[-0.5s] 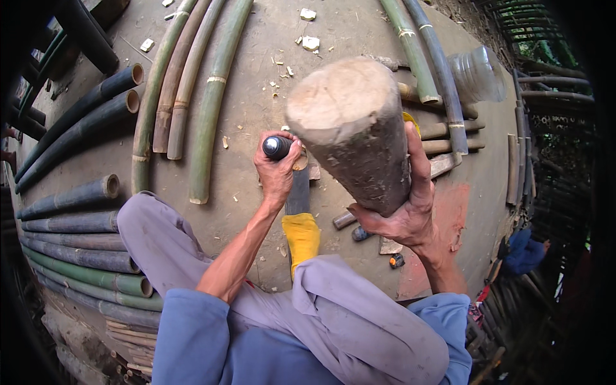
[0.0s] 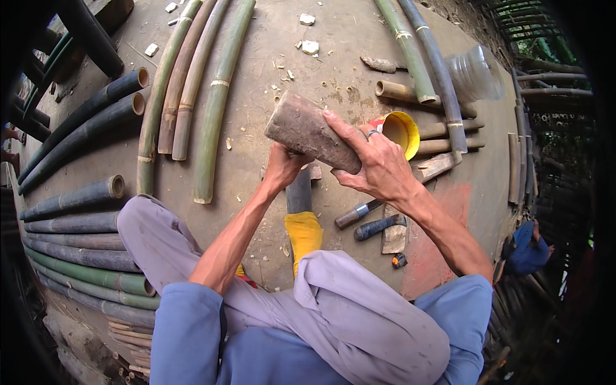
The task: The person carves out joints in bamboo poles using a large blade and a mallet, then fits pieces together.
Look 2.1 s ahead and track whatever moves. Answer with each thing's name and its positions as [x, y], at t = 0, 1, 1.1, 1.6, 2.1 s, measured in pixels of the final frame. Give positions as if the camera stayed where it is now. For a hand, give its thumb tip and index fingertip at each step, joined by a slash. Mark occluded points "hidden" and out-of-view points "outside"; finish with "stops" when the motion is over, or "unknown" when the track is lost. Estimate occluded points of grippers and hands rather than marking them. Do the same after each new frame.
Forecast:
thick wooden log mallet: [316, 135] [292, 158] [299, 153] [343, 257] hidden
black-handled chisel: hidden hidden hidden [290, 168] [364, 252]
left hand: [310, 152]/[306, 136] [311, 167]/[305, 142] [320, 166]/[315, 141] [308, 178]/[310, 162] [351, 238]/[380, 222]
right hand: [344, 174]/[338, 112] [336, 195]/[305, 141] [334, 196]/[326, 137] [343, 281]/[368, 262] [382, 239]/[379, 238]

